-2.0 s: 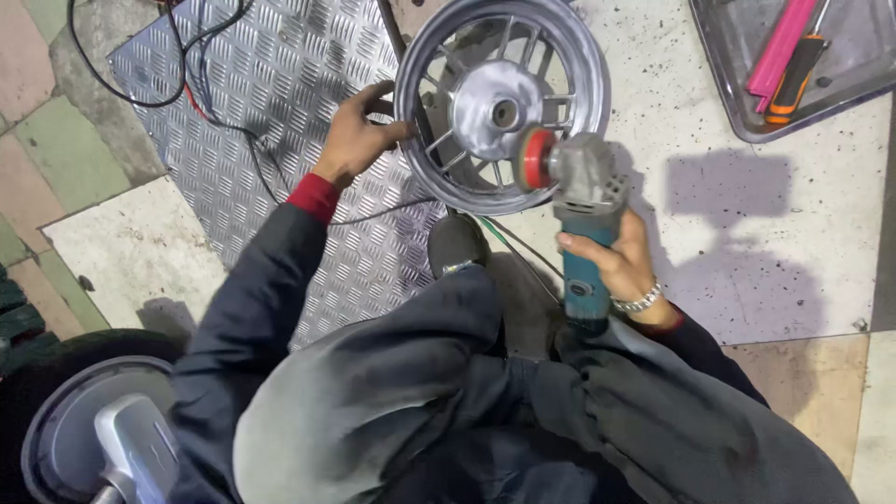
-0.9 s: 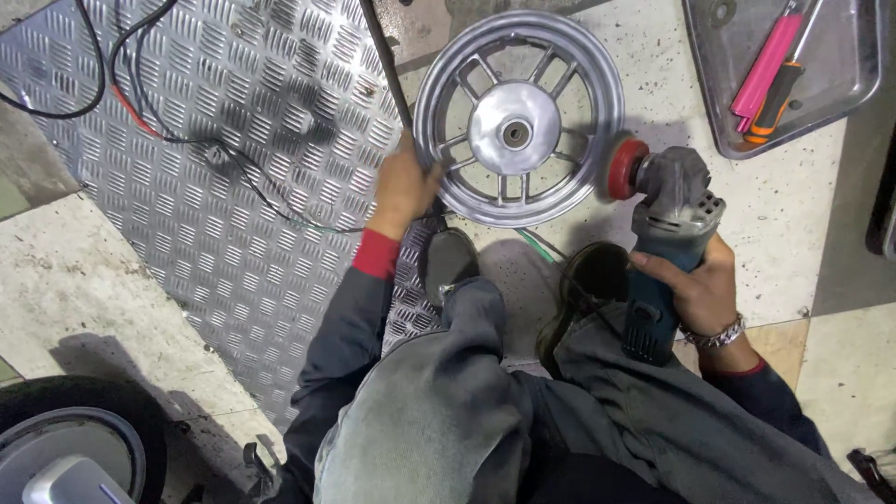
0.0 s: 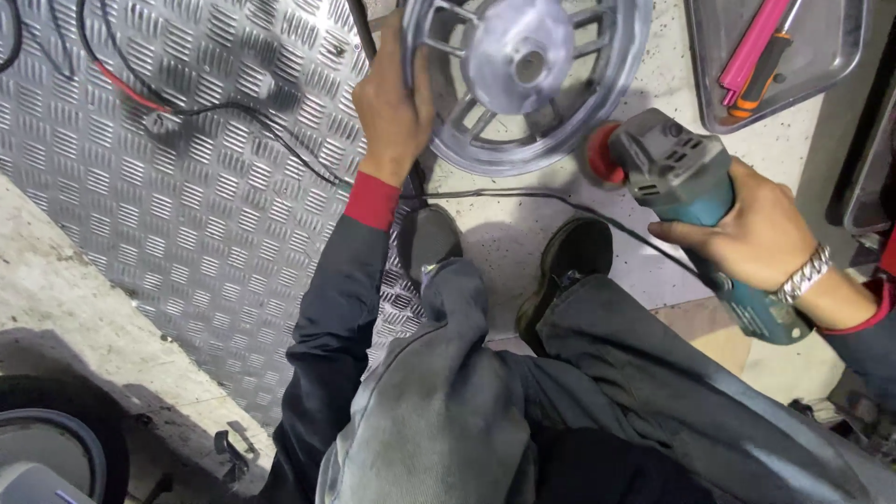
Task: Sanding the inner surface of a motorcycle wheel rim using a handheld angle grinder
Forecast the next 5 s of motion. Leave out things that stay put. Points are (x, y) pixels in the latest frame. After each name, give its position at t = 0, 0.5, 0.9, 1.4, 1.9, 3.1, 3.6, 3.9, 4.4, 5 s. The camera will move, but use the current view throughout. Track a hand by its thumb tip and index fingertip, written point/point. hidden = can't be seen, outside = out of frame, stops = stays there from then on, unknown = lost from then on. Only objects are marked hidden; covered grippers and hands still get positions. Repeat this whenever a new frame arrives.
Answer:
silver motorcycle wheel rim: (525, 59) (568, 81) (580, 86) (606, 93) (618, 92) (583, 84) (588, 85) (592, 87) stops
teal angle grinder with red brush: (689, 196) (660, 184) (649, 192) (641, 217) (651, 202) (648, 194) (653, 198) (656, 198) (661, 195) (668, 191)
left hand: (419, 51)/(402, 13) (473, 84)/(490, 47) (496, 96)/(518, 60) (516, 115)/(549, 79) (533, 120)/(574, 97) (497, 75)/(506, 38) (494, 93)/(513, 53) (502, 95)/(519, 53) (501, 99)/(532, 57) (497, 103)/(526, 50)
right hand: (657, 229)/(694, 169) (633, 217)/(667, 169) (622, 229)/(667, 190) (615, 253)/(637, 209) (623, 231)/(659, 191) (618, 225)/(657, 165) (627, 230)/(664, 184) (631, 229)/(671, 185) (637, 230)/(680, 180) (647, 227)/(691, 177)

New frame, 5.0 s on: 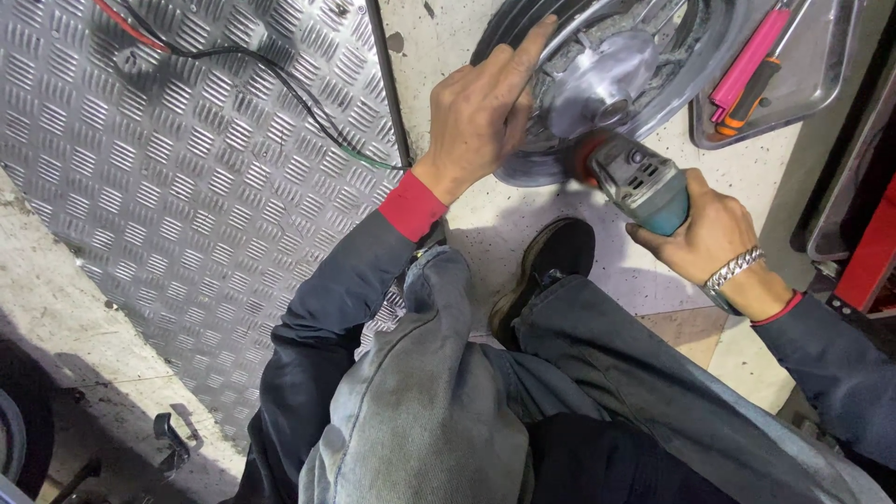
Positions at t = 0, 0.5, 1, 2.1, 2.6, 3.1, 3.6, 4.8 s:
silver motorcycle wheel rim: (605, 76) (598, 75) (593, 75) (590, 78) (575, 75) (562, 79) stops
teal angle grinder with red brush: (655, 197) (669, 186) (661, 192) (671, 182) (662, 195) (619, 202) (577, 190) (613, 202)
left hand: (501, 85)/(540, 28) (501, 68)/(526, 23) (501, 69)/(520, 22) (502, 67)/(517, 25) (480, 64)/(481, 22) (458, 97)/(445, 68) (446, 100)/(446, 79) (450, 98)/(448, 89)
right hand: (632, 230)/(678, 185) (649, 219)/(699, 174) (641, 228)/(682, 181) (647, 218)/(693, 137) (638, 231)/(678, 189) (591, 234)/(622, 190) (549, 217)/(563, 191) (589, 225)/(600, 199)

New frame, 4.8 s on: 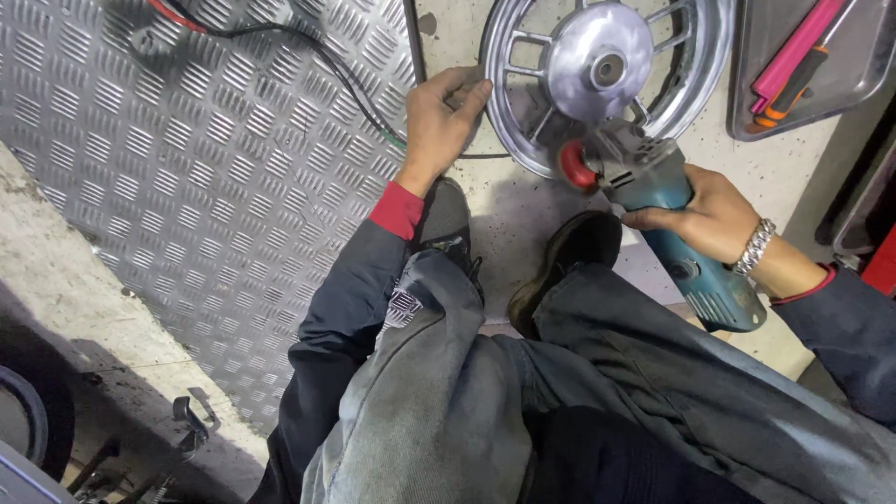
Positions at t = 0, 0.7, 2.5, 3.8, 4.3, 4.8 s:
silver motorcycle wheel rim: (605, 64) (607, 64) (587, 8) (606, 41) (622, 47) (625, 44)
teal angle grinder with red brush: (655, 196) (645, 181) (705, 214) (617, 161) (614, 150) (610, 155)
left hand: (490, 84)/(486, 73) (490, 87)/(482, 72) outside (490, 24)/outside (505, 40)/(497, 19) (509, 48)/(496, 48)
right hand: (629, 220)/(640, 192) (623, 207)/(630, 184) (675, 234)/(676, 200) (590, 176)/(600, 160) (584, 164)/(587, 143) (586, 178)/(587, 158)

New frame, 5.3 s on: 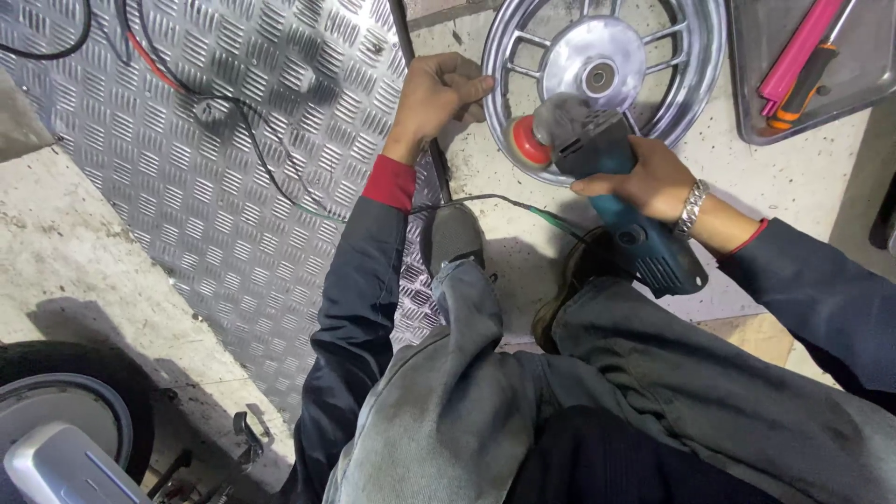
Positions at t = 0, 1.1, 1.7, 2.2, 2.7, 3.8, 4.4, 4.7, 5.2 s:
silver motorcycle wheel rim: (602, 71) (602, 76) (601, 78) (602, 72) (609, 70) (616, 84) (612, 83) stops
teal angle grinder with red brush: (602, 168) (636, 184) (646, 177) (619, 159) (623, 175) (663, 186) (741, 74) (740, 56) (730, 52)
left hand: (495, 84)/(484, 87) (495, 86)/(486, 87) (494, 82)/(484, 85) (494, 84)/(482, 90) (499, 90)/(485, 97) (511, 100)/(498, 98) (508, 102)/(498, 83) stops
right hand: (577, 187)/(589, 157) (613, 205)/(624, 185) (619, 197)/(631, 181) (589, 181)/(604, 172) (594, 196)/(601, 178) (624, 214)/(655, 186) (694, 87)/(757, 57) (694, 72)/(762, 44) (679, 72)/(747, 36)

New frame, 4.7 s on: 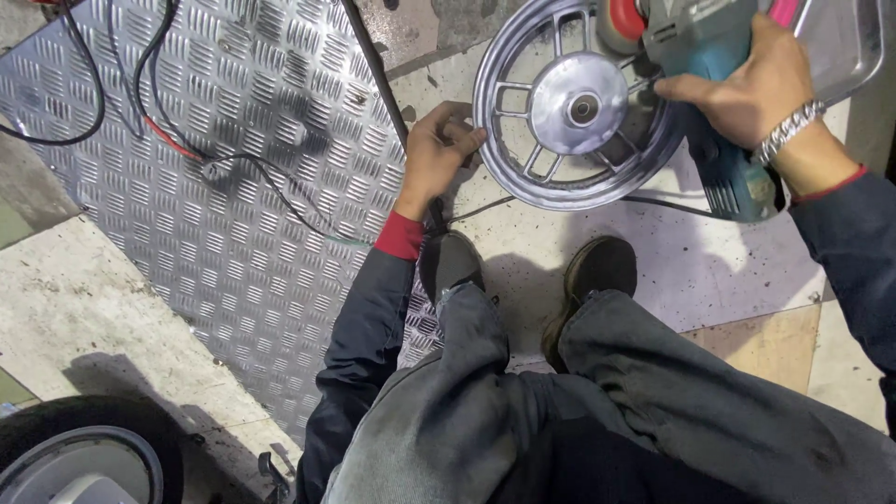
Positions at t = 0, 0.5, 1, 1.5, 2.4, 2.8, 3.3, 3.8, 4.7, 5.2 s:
silver motorcycle wheel rim: (580, 104) (579, 104) (578, 106) (576, 102) (608, 111) (611, 96) (592, 64) (516, 40) (508, 2) outside
teal angle grinder with red brush: (704, 64) (692, 62) (670, 66) (738, 100) (810, 245) (729, 250) (706, 223) (731, 207) (633, 170) (625, 176)
left hand: (488, 131)/(474, 120) (487, 131)/(476, 117) (486, 132)/(476, 115) (485, 131)/(470, 113) (547, 148)/(545, 134) (537, 128)/(539, 111) (509, 100)/(508, 77) (492, 69)/(482, 58) outside outside/(455, 5)
right hand: (661, 84)/(724, 50) (646, 86)/(708, 45) (626, 88)/(692, 45) (687, 117)/(737, 82) (763, 266)/(804, 240) (680, 284)/(758, 216) (664, 265)/(733, 217) (671, 255)/(755, 185) (594, 214)/(656, 161) (591, 213)/(653, 158)

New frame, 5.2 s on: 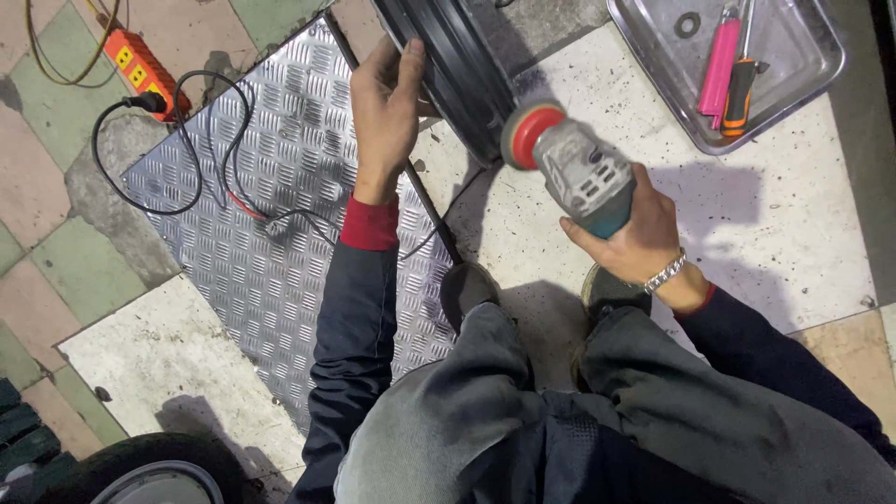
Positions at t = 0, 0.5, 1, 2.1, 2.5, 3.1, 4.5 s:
silver motorcycle wheel rim: (451, 63) (455, 70) (460, 83) (465, 103) (468, 109) (448, 43) (436, 14)
teal angle grinder with red brush: (591, 188) (597, 190) (603, 200) (640, 161) (633, 167) (634, 165) (556, 143)
left hand: (417, 44)/(414, 76) (432, 74)/(432, 78) (455, 126)/(451, 93) (476, 164)/(472, 130) (480, 172)/(471, 136) (414, 12)/(417, 18) outside
right hand: (566, 222)/(613, 170) (572, 226)/(617, 176) (581, 243)/(625, 193) (603, 219)/(665, 139) (602, 223)/(655, 148) (596, 210)/(660, 141) (524, 191)/(588, 130)

